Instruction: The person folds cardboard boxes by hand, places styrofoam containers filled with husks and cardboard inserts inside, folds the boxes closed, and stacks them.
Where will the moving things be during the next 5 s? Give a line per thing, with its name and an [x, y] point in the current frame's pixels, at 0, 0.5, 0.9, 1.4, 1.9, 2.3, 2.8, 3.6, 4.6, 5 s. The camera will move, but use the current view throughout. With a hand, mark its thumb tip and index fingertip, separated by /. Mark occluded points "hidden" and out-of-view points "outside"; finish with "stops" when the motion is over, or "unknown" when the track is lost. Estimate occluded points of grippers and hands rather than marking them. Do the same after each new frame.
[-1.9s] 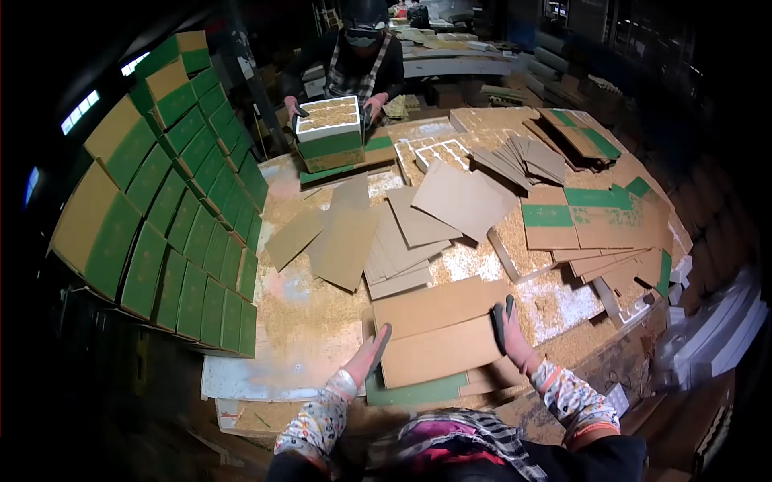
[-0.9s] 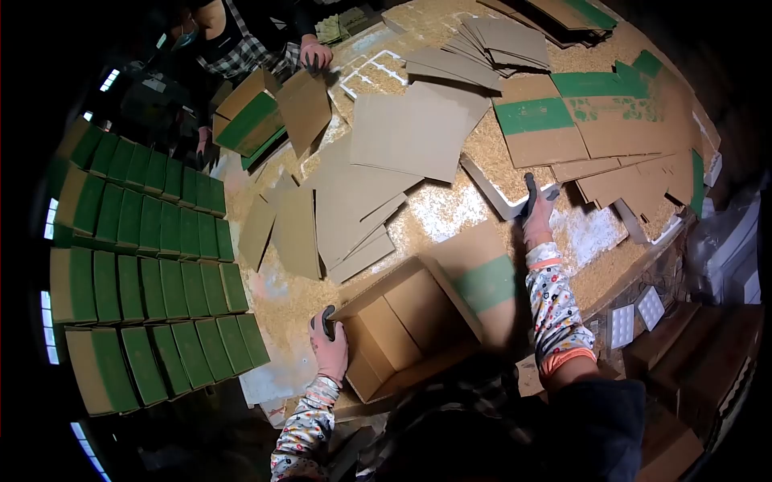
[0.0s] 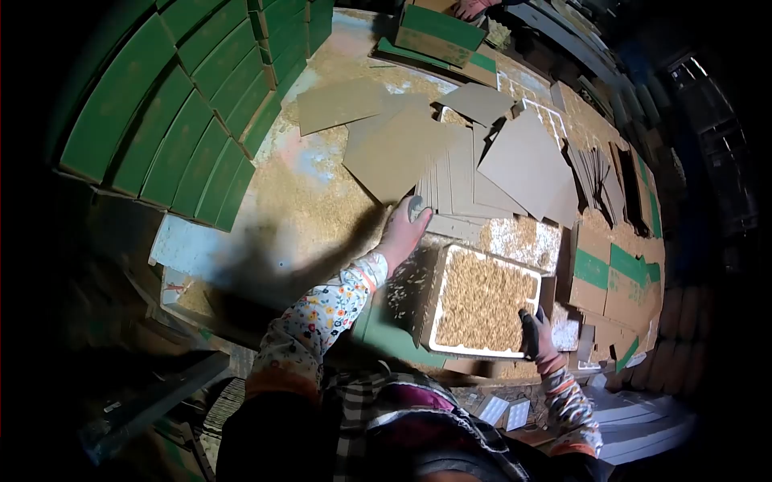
cardboard insert sheet: [396, 154] [455, 133] [497, 231] [491, 309] hidden hidden hidden hidden hidden hidden
left hand: [425, 208]/[423, 199] [441, 187]/[440, 175] [461, 284]/[465, 283] [450, 279]/[445, 266] [401, 268]/[396, 253] unknown
right hand: [525, 313]/[525, 300] [568, 313]/[587, 297] [545, 368]/[572, 345] [560, 309]/[557, 291] [517, 318]/[509, 298] unknown

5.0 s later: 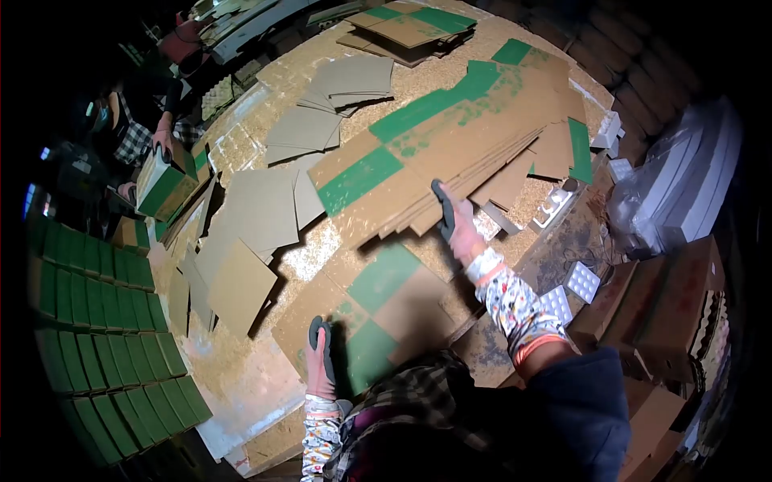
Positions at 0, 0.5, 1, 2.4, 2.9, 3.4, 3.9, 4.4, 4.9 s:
bundle of flattened green and brown boxes: [416, 157] [357, 295] [352, 289] [367, 317] [396, 316] stops
green and brown cardboard box: hidden hidden hidden [339, 340] [311, 320] [315, 328] [310, 313] [293, 329] [288, 318]
pile of flattened green and brown boxes: hidden [491, 148] [483, 130] [514, 116] stops
left hand: [321, 330]/[324, 321] [295, 384]/[299, 372] [320, 388]/[307, 370] [299, 400]/[280, 391] [234, 379]/[220, 378] [277, 372]/[259, 345] [295, 403]/[261, 379] [241, 336]/[224, 323] [234, 328]/[217, 317]
right hand: [440, 189]/[434, 186] [408, 377]/[391, 360] [493, 169]/[525, 172] [396, 329]/[406, 296] [327, 274]/[330, 263] [299, 277]/[313, 255] [377, 252]/[334, 267] [403, 177]/[429, 178] [409, 194]/[419, 173]

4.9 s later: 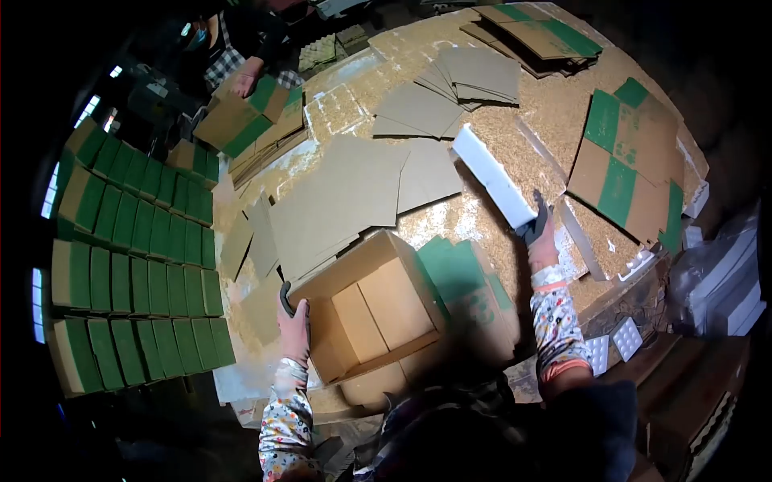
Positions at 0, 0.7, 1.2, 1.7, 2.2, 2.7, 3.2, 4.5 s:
green and brown cardboard box: [368, 307] [384, 294] [393, 286] [393, 286] [388, 288] [321, 334] [260, 363] [260, 363]
foam tray of husks: [507, 169] [381, 282] [383, 290] hidden hidden hidden hidden hidden
cardboard insert sheet: [262, 308] [262, 308] [278, 291] [388, 291] [257, 370] stops
green and brown cardboard box: hidden hidden hidden hidden hidden hidden [489, 272] [434, 278]
left hand: [302, 301]/[286, 284] [288, 293]/[299, 282] [266, 301]/[259, 299] [348, 314]/[346, 308] [335, 306]/[327, 300] [348, 357]/[336, 342] [351, 350]/[331, 340] [388, 352]/[336, 313]
right hand: [522, 214]/[536, 195] [418, 292]/[423, 264] [416, 291]/[413, 265] [392, 326]/[397, 296] [441, 248]/[438, 227] [351, 333]/[361, 315] [350, 355]/[344, 327] [449, 283]/[456, 250]

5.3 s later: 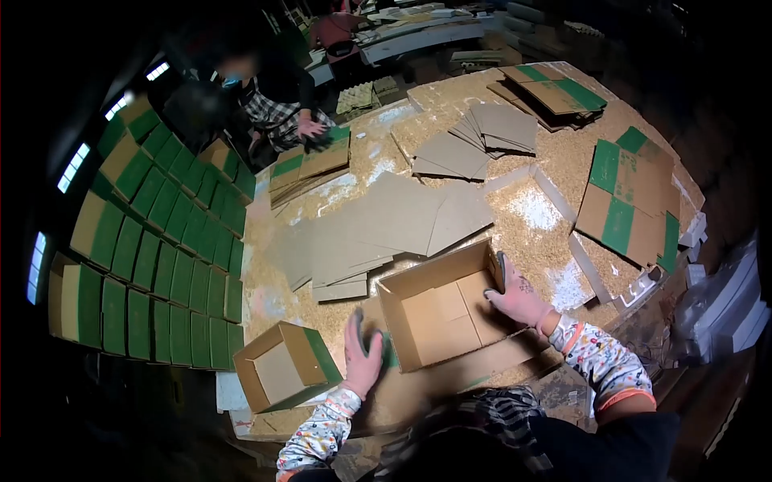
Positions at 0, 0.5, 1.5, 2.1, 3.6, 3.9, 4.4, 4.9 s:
green and brown cardboard box: [444, 307] [400, 335] [521, 285] [521, 285] [310, 343] [264, 362] stops
foam tray of husks: [603, 265] [605, 262] [458, 291] [487, 280] hidden hidden hidden hidden
cardboard insert sheet: hidden hidden hidden [419, 278] [273, 367] [254, 368] stops
green and brown cardboard box: hidden hidden hidden hidden hidden [367, 351] [416, 351] [471, 314]
left hand: [386, 340]/[367, 315] [391, 298]/[378, 275] [377, 265]/[383, 261] [440, 272]/[443, 278] [261, 409]/[266, 398] [299, 409]/[294, 408] [368, 381]/[347, 356] [473, 350]/[445, 354]
right hand: [491, 287]/[503, 255] [619, 284]/[623, 276] [495, 275]/[498, 269] [512, 242]/[523, 205] [311, 330]/[316, 323] [317, 354]/[325, 335] [567, 296]/[561, 285] [475, 264]/[508, 215]

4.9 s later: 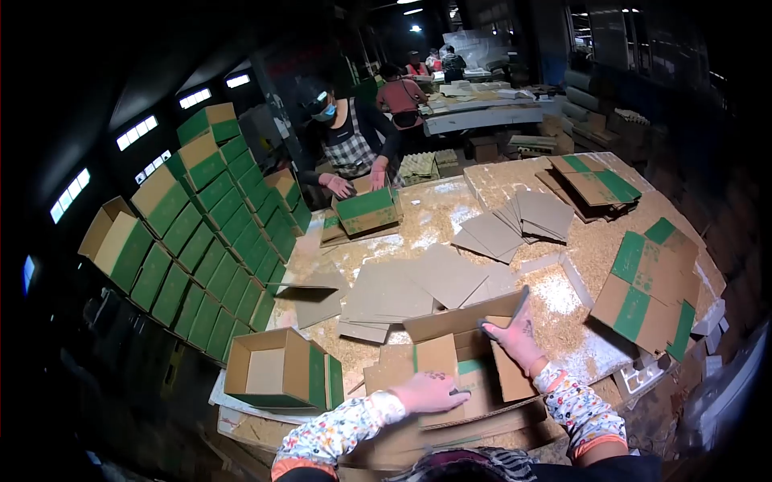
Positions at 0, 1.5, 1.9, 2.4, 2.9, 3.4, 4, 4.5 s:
green and brown cardboard box: [470, 359] [449, 382] [451, 382] [443, 383] [442, 360] [465, 354] [466, 352] [469, 347]
foam tray of husks: hidden hidden [583, 274] [551, 298] [463, 350] [464, 356] hidden hidden
cardboard insert sheet: hidden hidden hidden hidden [294, 306] [313, 300] [467, 353] [469, 357]
left hand: [467, 395]/[442, 397] [399, 354]/[393, 344] [398, 352]/[393, 340] [384, 353]/[381, 346] [389, 319]/[406, 320] [316, 305]/[311, 304] [429, 358]/[435, 347] [416, 361]/[404, 354]
right hand: [487, 326]/[523, 290] [554, 316]/[551, 316] [602, 292]/[601, 308] [584, 330]/[579, 322] [511, 350]/[512, 342] [521, 339]/[522, 328] [468, 371]/[475, 356] [523, 326]/[517, 323]

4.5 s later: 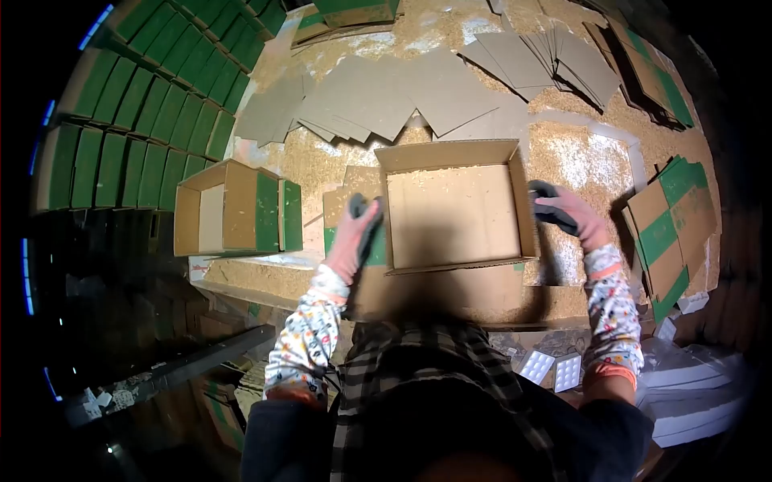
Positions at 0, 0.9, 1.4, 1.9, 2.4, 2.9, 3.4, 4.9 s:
green and brown cardboard box: [454, 207] [205, 204] [198, 206] stops
cardboard insert sheet: [451, 214] [192, 213] [178, 214] stops
green and brown cardboard box: hidden hidden [381, 233] [427, 236] [444, 247] [454, 238] [470, 256] [471, 275]
left hand: [379, 208]/[367, 193] [205, 260]/[206, 252] [321, 253]/[309, 243] [308, 172]/[308, 197] [410, 258]/[356, 198] [377, 246]/[385, 223] [385, 214]/[373, 184] [422, 153]/[424, 144]
right hand: [532, 201]/[524, 189] [216, 205]/[240, 181] [452, 245]/[482, 229] [544, 213]/[555, 192] [524, 211]/[518, 185] [517, 282]/[536, 242] [576, 254]/[569, 249] [556, 268]/[553, 236]

